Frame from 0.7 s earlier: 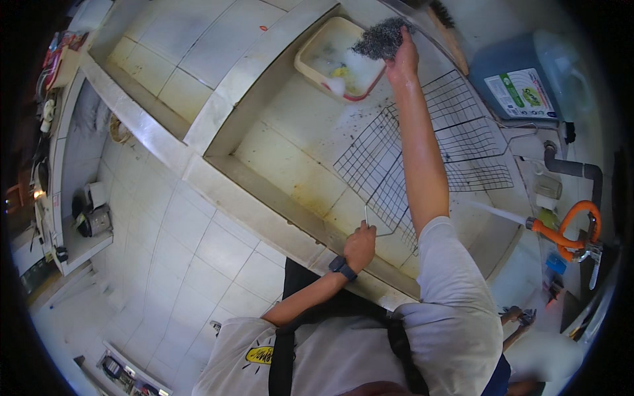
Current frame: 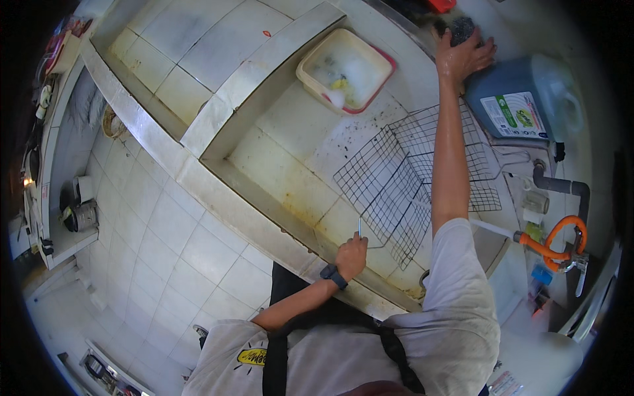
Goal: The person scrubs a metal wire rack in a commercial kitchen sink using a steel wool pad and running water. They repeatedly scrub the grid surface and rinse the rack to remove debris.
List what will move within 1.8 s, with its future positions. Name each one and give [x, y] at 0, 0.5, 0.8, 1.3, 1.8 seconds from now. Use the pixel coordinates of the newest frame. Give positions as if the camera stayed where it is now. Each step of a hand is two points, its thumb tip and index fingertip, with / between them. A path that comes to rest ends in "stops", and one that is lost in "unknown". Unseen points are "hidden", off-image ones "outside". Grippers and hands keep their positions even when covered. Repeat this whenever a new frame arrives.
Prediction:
steel wool pad: [460, 32] [375, 109] stops
soapy yellow-green sponge: [341, 87] [335, 76] [322, 74] [394, 134] [363, 187]
right hand: [450, 30]/[474, 29] [327, 85]/[334, 72] [321, 86]/[328, 74] [402, 122]/[398, 125] [367, 195]/[373, 184]

